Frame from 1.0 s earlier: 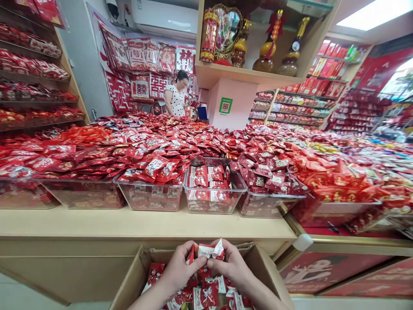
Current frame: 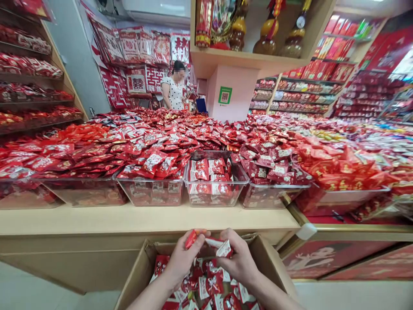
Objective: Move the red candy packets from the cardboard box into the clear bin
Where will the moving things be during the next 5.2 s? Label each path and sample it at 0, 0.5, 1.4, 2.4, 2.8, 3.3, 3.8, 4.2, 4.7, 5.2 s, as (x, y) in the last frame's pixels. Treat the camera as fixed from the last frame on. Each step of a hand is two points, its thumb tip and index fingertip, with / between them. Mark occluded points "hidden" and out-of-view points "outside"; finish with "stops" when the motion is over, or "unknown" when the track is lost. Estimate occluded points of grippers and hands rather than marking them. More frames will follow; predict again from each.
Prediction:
red and white candy packet: (224, 250) (231, 238) (233, 234) (218, 162) (214, 156) hidden hidden hidden hidden hidden
red and white candy packet: (190, 239) (187, 235) (190, 241) (187, 239) (191, 246) (200, 255) (188, 239) stops
left hand: (205, 232)/(206, 233) (206, 241)/(199, 236) (208, 246)/(203, 239) (197, 232)/(201, 239) (206, 248)/(204, 245) (214, 264)/(209, 263) (203, 235)/(199, 238) (208, 245)/(205, 242) (207, 242)/(205, 241) (209, 243)/(204, 238)
right hand: (222, 253)/(219, 248) (222, 243)/(222, 232) (223, 232)/(228, 237) (224, 164)/(222, 161) (211, 162)/(218, 158) (208, 280)/(208, 233) (229, 244)/(227, 225) (210, 241)/(212, 245) (211, 244)/(212, 240) (216, 234)/(214, 238)

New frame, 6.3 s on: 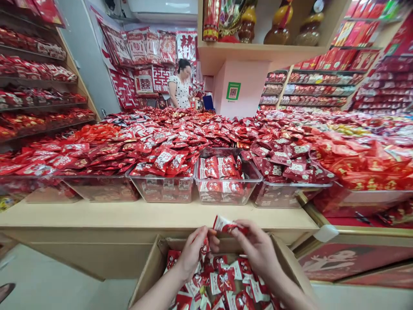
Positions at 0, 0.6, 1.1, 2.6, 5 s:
red and white candy packet: (227, 226) (211, 170) hidden hidden hidden
red and white candy packet: (204, 247) (202, 257) (201, 250) (224, 242) hidden
left hand: (207, 230)/(214, 236) (206, 234)/(213, 241) (213, 270)/(217, 245) (217, 240)/(214, 238) unknown
right hand: (231, 239)/(229, 233) (214, 181)/(212, 175) (211, 187)/(210, 189) (231, 237)/(232, 243) (216, 242)/(217, 241)

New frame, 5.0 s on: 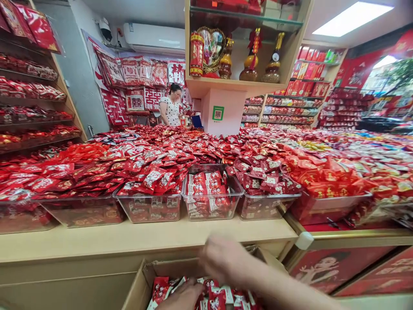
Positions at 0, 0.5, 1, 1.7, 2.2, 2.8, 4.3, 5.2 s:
red and white candy packet: hidden hidden (196, 274) (196, 266) (197, 265) (194, 264) (206, 281) (200, 262)
right hand: (204, 255)/(206, 255) (218, 298)/(214, 289) (220, 299)/(213, 291) (220, 258)/(219, 259) (221, 250)/(219, 253) (215, 262)/(216, 262) (214, 170)/(216, 171) (215, 262)/(212, 254)

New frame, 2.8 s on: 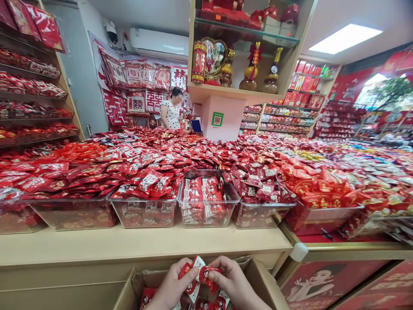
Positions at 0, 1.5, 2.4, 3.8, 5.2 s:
red and white candy packet: (187, 276) (199, 295) (194, 273) (208, 278) (211, 236)
left hand: (200, 267)/(198, 272) (203, 295)/(211, 296) (204, 271)/(201, 255) (207, 280)/(207, 278) (195, 260)/(198, 263)
right hand: (209, 274)/(210, 274) (212, 177)/(214, 178) (208, 274)/(206, 265) (206, 285)/(210, 275) (220, 244)/(221, 244)

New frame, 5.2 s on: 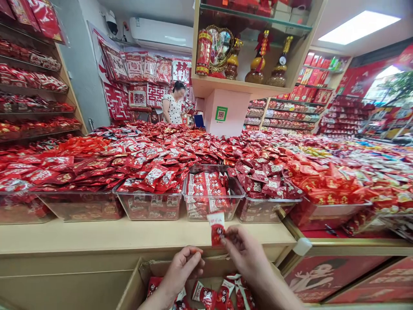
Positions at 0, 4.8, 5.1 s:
left hand: (200, 252)/(202, 254) (204, 293)/(205, 284) (206, 272)/(205, 258)
right hand: (225, 237)/(226, 237) (204, 302)/(199, 285) (204, 279)/(204, 262)

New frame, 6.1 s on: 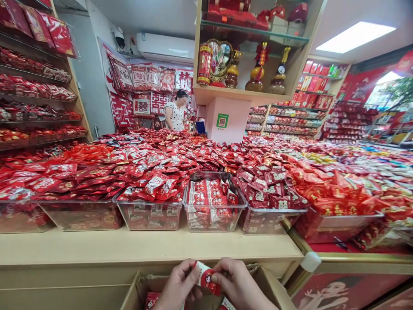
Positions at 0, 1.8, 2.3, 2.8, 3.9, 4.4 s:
red and white candy packet: hidden hidden hidden (188, 299) (201, 280) (206, 289)

